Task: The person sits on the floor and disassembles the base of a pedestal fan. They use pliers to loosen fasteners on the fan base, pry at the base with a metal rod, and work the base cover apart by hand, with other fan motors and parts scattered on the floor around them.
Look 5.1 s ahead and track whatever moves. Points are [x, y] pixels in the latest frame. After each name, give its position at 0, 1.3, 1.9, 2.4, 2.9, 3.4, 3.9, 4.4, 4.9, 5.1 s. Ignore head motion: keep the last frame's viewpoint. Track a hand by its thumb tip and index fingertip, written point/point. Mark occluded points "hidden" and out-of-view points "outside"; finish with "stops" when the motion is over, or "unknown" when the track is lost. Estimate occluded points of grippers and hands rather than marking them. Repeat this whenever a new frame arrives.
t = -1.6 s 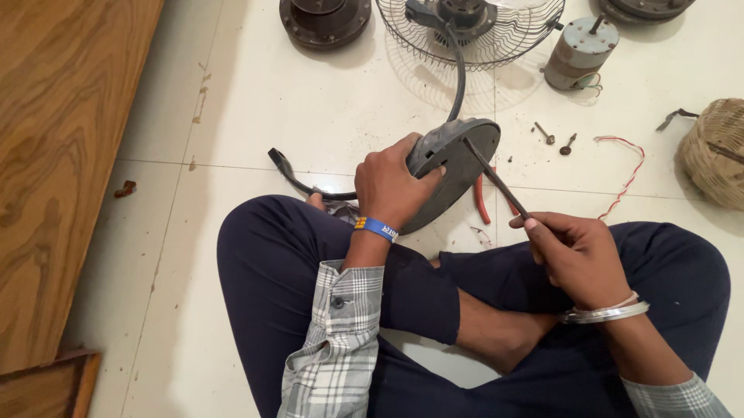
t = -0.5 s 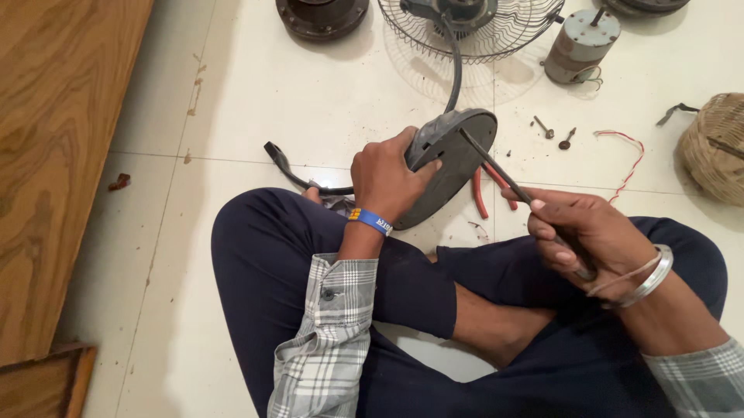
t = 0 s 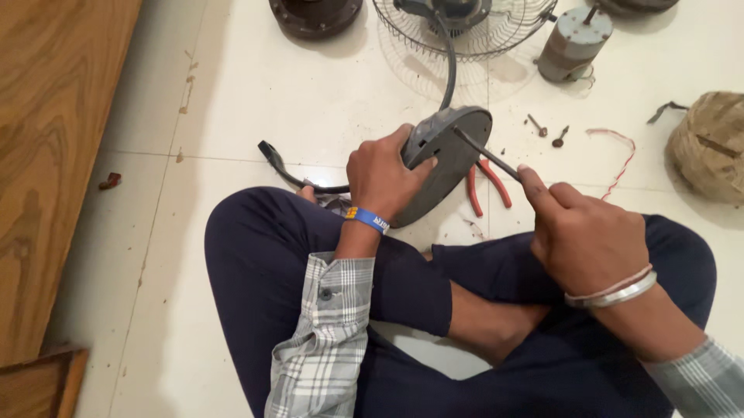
metal rod with loop handle: [525, 182] [521, 195] [499, 200] [500, 203] [508, 198] [511, 199] [521, 188] [538, 197] [532, 198] [546, 185]
right hand: [547, 215]/[524, 176] [525, 212]/[514, 192] [503, 220]/[489, 200] [503, 220]/[488, 200] [512, 213]/[493, 195] [513, 212]/[495, 195] [530, 224]/[522, 180] [547, 202]/[523, 215] [528, 209]/[511, 208] [563, 208]/[557, 189]

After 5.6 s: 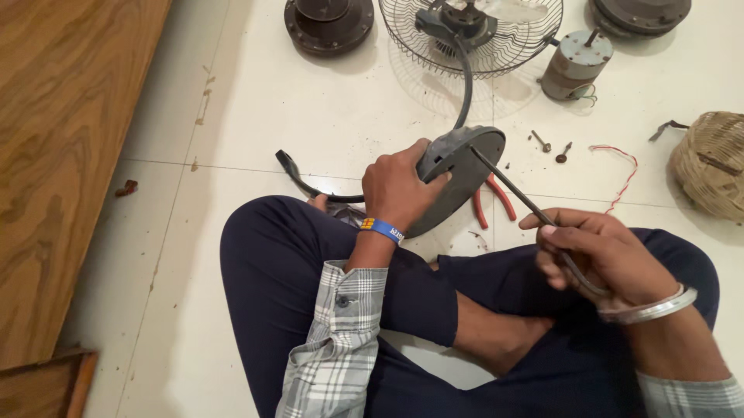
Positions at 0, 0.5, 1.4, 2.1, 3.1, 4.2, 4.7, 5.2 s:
metal rod with loop handle: [541, 217] [524, 228] [529, 223] [541, 218] [538, 208] [535, 207] [533, 200] [525, 209]
right hand: [549, 229]/[525, 228] [548, 236]/[500, 219] [551, 231]/[504, 218] [557, 219]/[510, 205] [547, 217]/[517, 202] [535, 200]/[498, 192] [535, 211]/[529, 186] [532, 228]/[532, 203]

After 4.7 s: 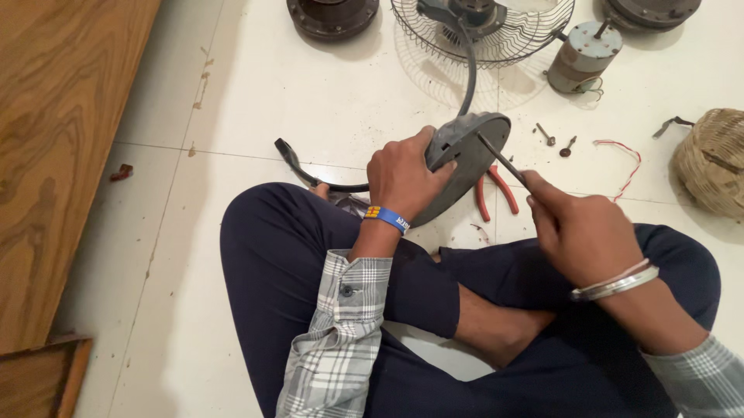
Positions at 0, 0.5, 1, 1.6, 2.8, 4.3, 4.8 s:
dark gray fan base with curved arms: [459, 166] [460, 168] [463, 167] [462, 167] [462, 167] [436, 162] [428, 163]
metal rod with loop handle: [535, 194] [526, 204] [534, 201] [534, 200] [541, 184] [536, 167] [536, 167]
red-handled pliers: [489, 180] [489, 180] [489, 180] [489, 180] [489, 180] [482, 188] [480, 201]
left hand: [455, 166]/[433, 149] [456, 167]/[436, 147] [457, 167]/[438, 146] [457, 166]/[438, 145] [457, 165]/[437, 146] [432, 158]/[414, 133] [414, 159]/[403, 120]
right hand: [537, 206]/[531, 180] [533, 222]/[534, 197] [540, 217]/[539, 191] [536, 213]/[532, 187] [549, 202]/[529, 167] [477, 203]/[491, 194] [504, 241]/[464, 214]

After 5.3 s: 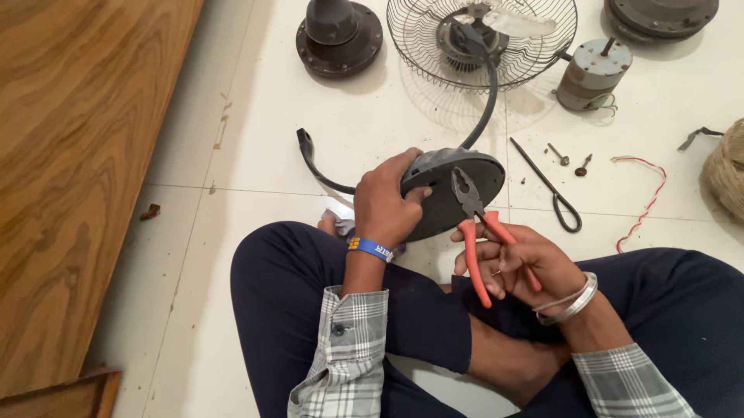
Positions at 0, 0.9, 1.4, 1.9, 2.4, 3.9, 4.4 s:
dark gray fan base with curved arms: [444, 192] [445, 194] [447, 195] [450, 192] [450, 193] [454, 192] [461, 191]
red-handled pliers: [479, 223] [487, 220] [489, 219] [482, 234] [481, 225] [496, 215] [503, 200]
left hand: [426, 190]/[417, 151] [426, 190]/[418, 151] [427, 191]/[419, 152] [431, 190]/[421, 150] [429, 190]/[421, 151] [433, 189]/[425, 150] [444, 190]/[433, 155]
right hand: [506, 263]/[460, 234] [519, 252]/[459, 218] [514, 253]/[466, 223] [490, 284]/[462, 238] [498, 259]/[459, 224] [527, 248]/[478, 218] [504, 236]/[512, 211]

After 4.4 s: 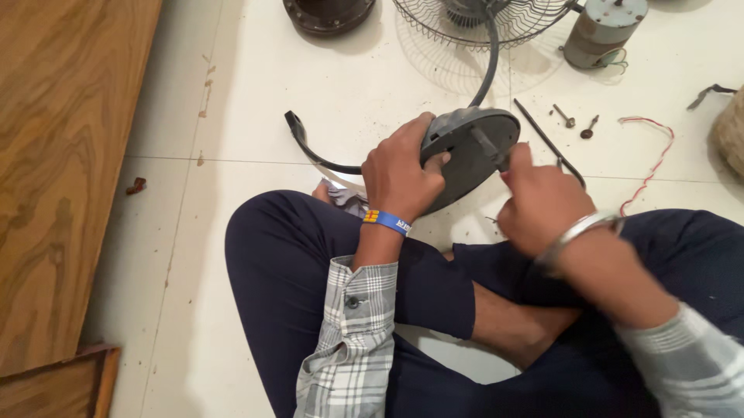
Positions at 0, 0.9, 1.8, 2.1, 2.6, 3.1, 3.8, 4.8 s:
red-handled pliers: [505, 166] [502, 195] [477, 202] [481, 193] [487, 191] [489, 188] [497, 183] [493, 201]
left hand: [444, 157]/[433, 120] [433, 154]/[424, 112] [427, 158]/[423, 115] [429, 158]/[425, 115] [429, 159]/[425, 117] [428, 157]/[422, 113] [431, 159]/[426, 116] [434, 157]/[425, 115]
right hand: [505, 204]/[514, 178] [518, 227]/[479, 191] [506, 243]/[452, 191] [507, 234]/[475, 188] [505, 219]/[463, 179] [504, 218]/[467, 184] [480, 202]/[484, 177] [494, 222]/[468, 179]

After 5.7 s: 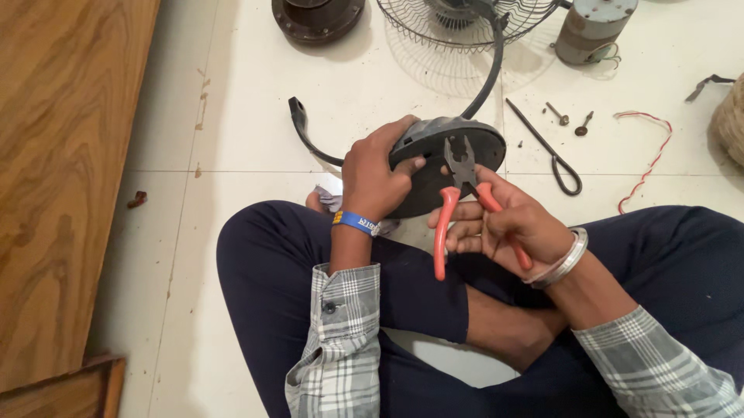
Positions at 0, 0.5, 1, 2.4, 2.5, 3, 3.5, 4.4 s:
red-handled pliers: [468, 195] [469, 192] [473, 193] [484, 214] [487, 209] [474, 201] [469, 196] [474, 193]
right hand: [484, 229]/[446, 179] [489, 231]/[449, 178] [488, 234]/[450, 171] [475, 211]/[465, 187] [478, 208]/[464, 190] [492, 247]/[460, 181] [488, 237]/[446, 183] [491, 226]/[448, 184]

